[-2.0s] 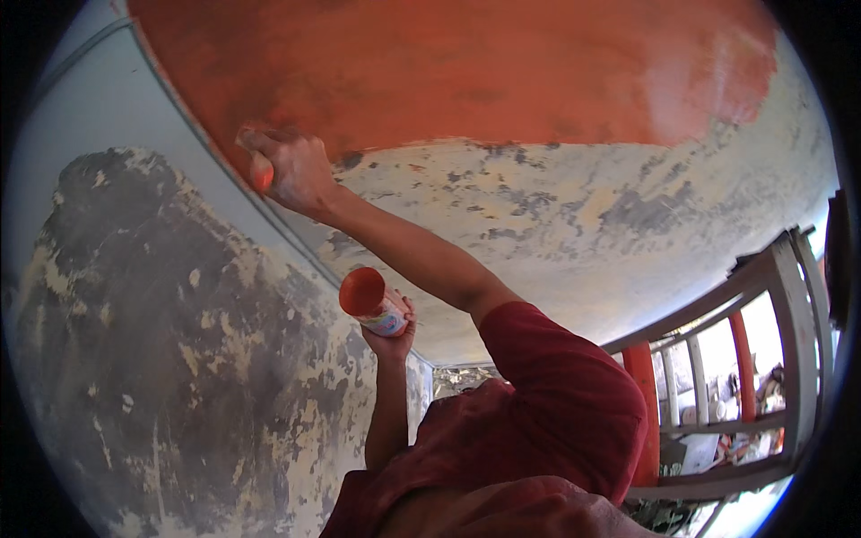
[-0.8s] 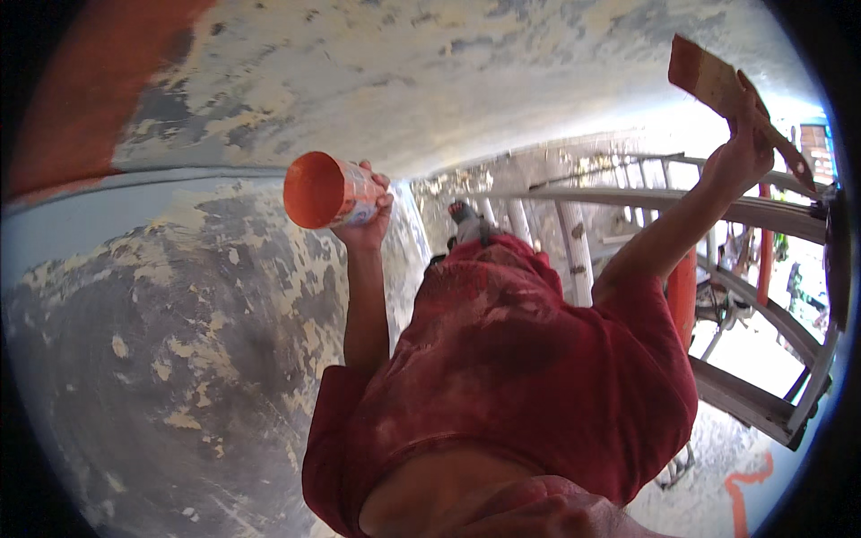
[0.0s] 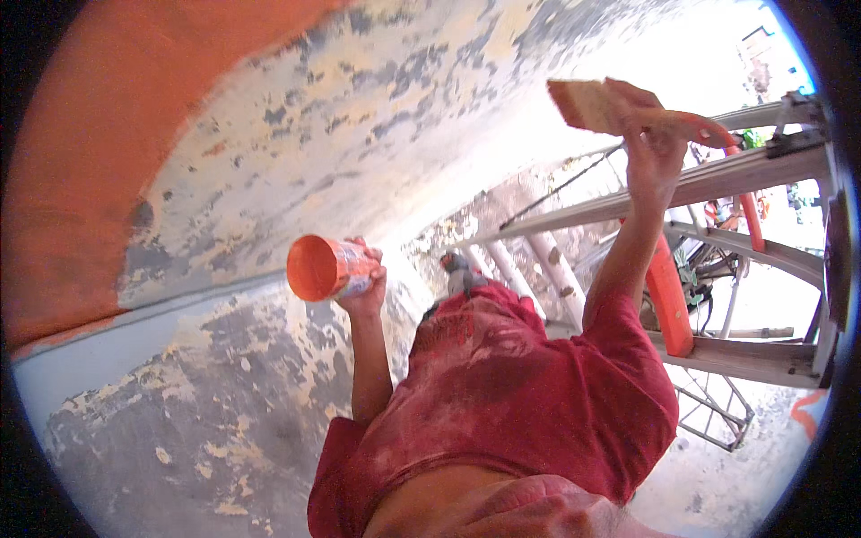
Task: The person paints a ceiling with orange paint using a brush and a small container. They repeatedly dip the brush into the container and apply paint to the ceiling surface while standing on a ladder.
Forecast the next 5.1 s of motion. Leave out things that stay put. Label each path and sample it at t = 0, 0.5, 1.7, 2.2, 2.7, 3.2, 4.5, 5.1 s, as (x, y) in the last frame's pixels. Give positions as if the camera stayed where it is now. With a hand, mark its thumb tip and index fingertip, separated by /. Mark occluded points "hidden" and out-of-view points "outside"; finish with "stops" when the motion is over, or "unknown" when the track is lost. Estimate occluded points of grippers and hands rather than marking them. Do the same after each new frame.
small plastic cup of orange paint: (328, 269) (336, 279) (387, 294) (418, 224) (473, 158) (452, 158) (508, 68) (617, 31)
wooden-handled paintbrush: (632, 116) (646, 111) (596, 88) (614, 106) (621, 80) (590, 81) hidden hidden
left hand: (323, 269)/(343, 240) (329, 287)/(347, 251) (383, 304)/(402, 262) (410, 224)/(438, 195) (466, 142)/(498, 135) (454, 137)/(489, 131) (487, 59)/(541, 51) (578, 14)/(635, 28)
right hand: (616, 106)/(612, 93) (628, 103)/(625, 107) (597, 78)/(583, 64) (597, 100)/(599, 83) (609, 77)/(613, 67) (578, 73)/(582, 66) unknown

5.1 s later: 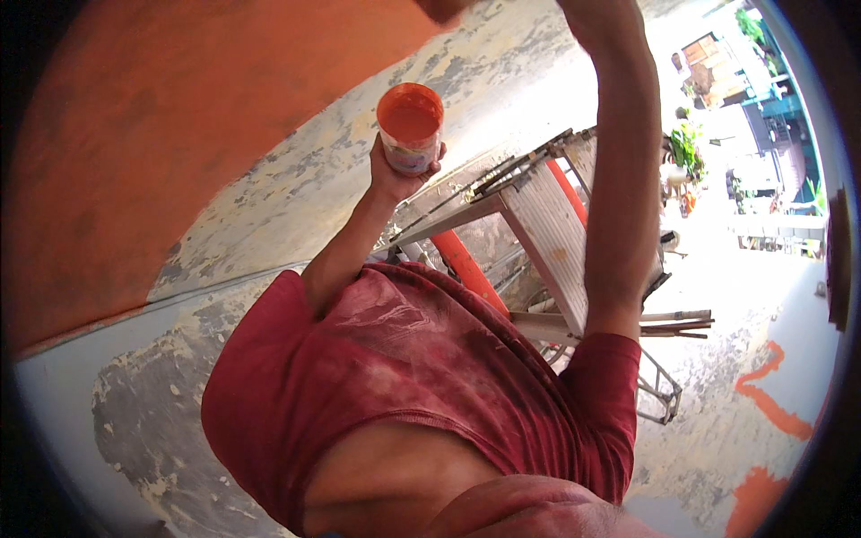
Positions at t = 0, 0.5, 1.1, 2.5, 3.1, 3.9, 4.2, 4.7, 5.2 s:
small plastic cup of orange paint: (410, 128) (408, 135) (409, 140) (412, 126) (410, 120) (403, 126) (386, 121) (373, 130) (378, 131)
wooden-handled paintbrush: (447, 7) (459, 65) (429, 98) (431, 124) (443, 89) (481, 54) (535, 41) (543, 61) (540, 40)
left hand: (383, 126)/(426, 121) (372, 121)/(411, 110) (367, 125)/(412, 109) (376, 120)/(414, 108) (370, 122)/(408, 110) (369, 126)/(404, 110) (356, 125)/(393, 107) (355, 132)/(384, 118) (364, 132)/(393, 120)
right hand: outside (441, 67)/(444, 65) (407, 105)/(421, 102) (430, 130)/(417, 119) (435, 94)/(431, 91) (500, 58)/(496, 41) (562, 40)/(551, 35) (569, 57)/(552, 54) (575, 62)/(565, 52)

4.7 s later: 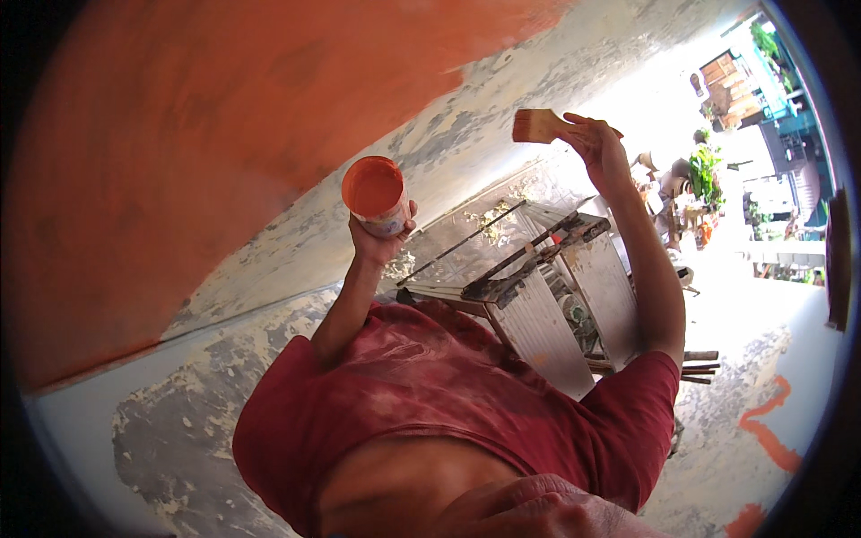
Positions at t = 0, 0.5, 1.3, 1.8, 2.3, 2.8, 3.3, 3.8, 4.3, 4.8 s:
small plastic cup of orange paint: (377, 196) (381, 198) (375, 206) (394, 189) (384, 189) (380, 199) (379, 202) (380, 203) (382, 207) (375, 214)
wooden-handled paintbrush: (558, 128) (558, 99) (474, 138) (488, 100) (532, 85) (522, 85) (455, 121) (569, 62) (568, 52) (429, 135)
left hand: (358, 197)/(388, 183) (367, 198)/(397, 185) (365, 202)/(398, 192) (385, 185)/(419, 178) (377, 182)/(408, 174) (373, 195)/(404, 184) (372, 199)/(403, 188) (374, 199)/(405, 189) (375, 201)/(404, 191) (364, 209)/(396, 200)
right hand: (587, 124)/(569, 118) (594, 125)/(584, 114) (492, 153)/(481, 138) (509, 118)/(500, 98) (535, 108)/(533, 94) (542, 106)/(532, 89) (479, 141)/(466, 124) (571, 79)/(571, 67) (581, 74)/(576, 56) (465, 141)/(452, 123)

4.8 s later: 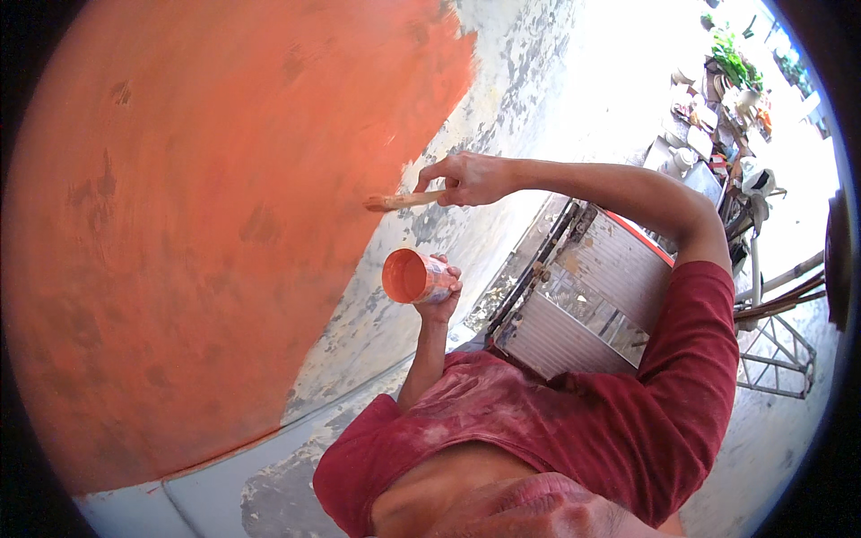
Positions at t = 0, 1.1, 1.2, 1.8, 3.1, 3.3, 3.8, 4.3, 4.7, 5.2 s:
small plastic cup of orange paint: (417, 277) (398, 316) (398, 316) (396, 310) (393, 303) (386, 305) (383, 311) (385, 306) (380, 326) (368, 356)
wooden-handled paintbrush: (410, 200) (415, 213) (424, 197) (443, 180) (494, 54) (501, 49) (447, 97) (451, 120) (407, 196) (506, 86)
left hand: (406, 276)/(431, 257) (388, 318)/(404, 292) (386, 319)/(403, 292) (383, 316)/(394, 291) (379, 307)/(395, 281) (375, 309)/(391, 283) (373, 313)/(391, 287) (374, 308)/(394, 283) (370, 332)/(385, 304) (361, 361)/(366, 337)
right hand: (444, 188)/(426, 178) (448, 215)/(432, 205) (452, 200)/(437, 190) (459, 199)/(445, 173) (527, 73)/(506, 53) (522, 76)/(511, 50) (484, 105)/(456, 85) (480, 150)/(458, 118) (444, 201)/(415, 187) (517, 119)/(513, 92)

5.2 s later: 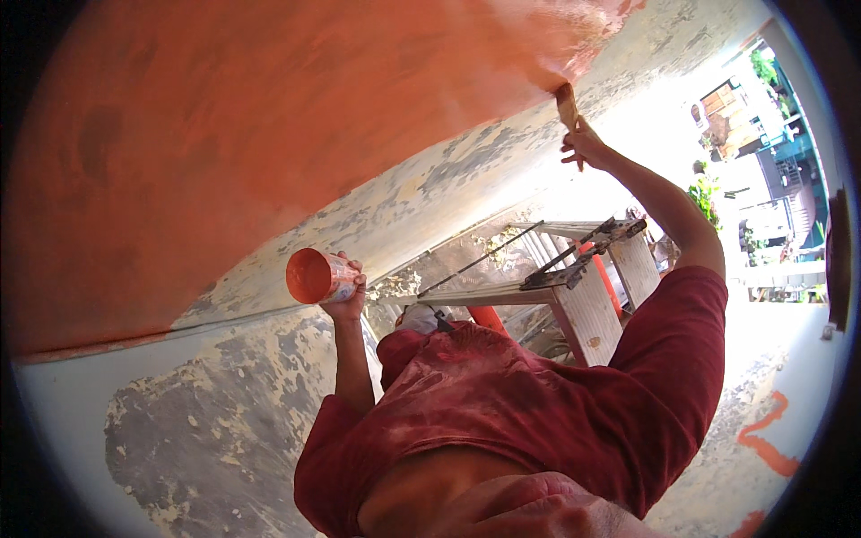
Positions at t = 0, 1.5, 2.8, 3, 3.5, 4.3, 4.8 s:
small plastic cup of orange paint: (321, 277) (320, 290) (335, 264) (340, 260) (339, 254) (334, 253) (340, 271)
wooden-handled paintbrush: (569, 113) (421, 196) (409, 159) (415, 168) (425, 150) (427, 158) (437, 168)
left hand: (311, 280)/(327, 255) (308, 295)/(324, 272) (319, 263)/(347, 245) (323, 260)/(352, 243) (327, 261)/(352, 240) (323, 258)/(347, 239) (316, 272)/(341, 248)
right hand: (563, 140)/(567, 120) (437, 226)/(424, 188) (436, 187)/(429, 169) (440, 196)/(436, 173) (443, 180)/(445, 155) (449, 184)/(448, 163) (458, 192)/(455, 168)

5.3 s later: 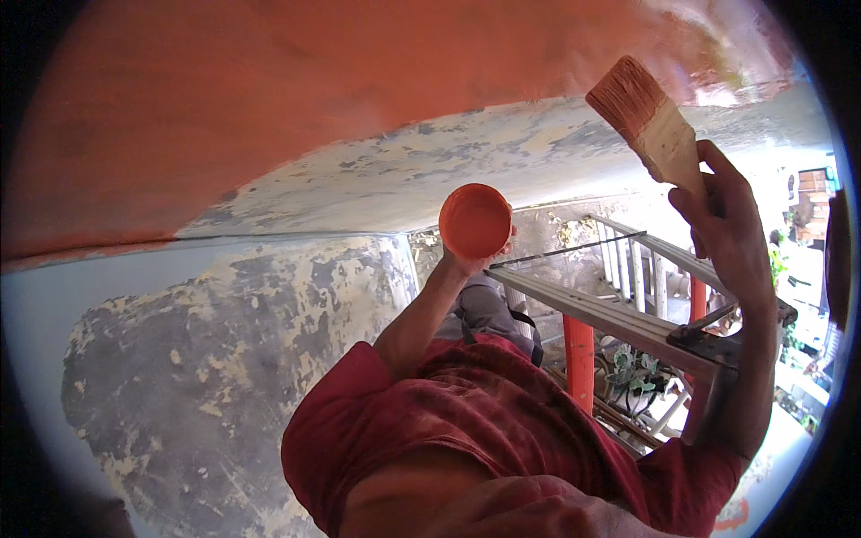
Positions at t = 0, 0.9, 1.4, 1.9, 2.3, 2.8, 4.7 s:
small plastic cup of orange paint: (475, 225) (483, 208) (472, 231) (437, 249) (392, 256) (386, 268) (392, 283)
wooden-handled paintbrush: (665, 143) (662, 120) (639, 120) (603, 80) (186, 144) (257, 268) (392, 365)
left hand: (463, 206)/(495, 200) (465, 207)/(496, 198) (449, 237)/(486, 224) (412, 260)/(441, 238) (370, 272)/(395, 246) (366, 283)/(389, 256) (370, 295)/(386, 274)
right hand: (672, 192)/(679, 147) (673, 160)/(683, 128) (659, 161)/(652, 135) (647, 134)/(657, 43) (209, 193)/(180, 64) (255, 275)/(242, 233) (399, 371)/(392, 370)

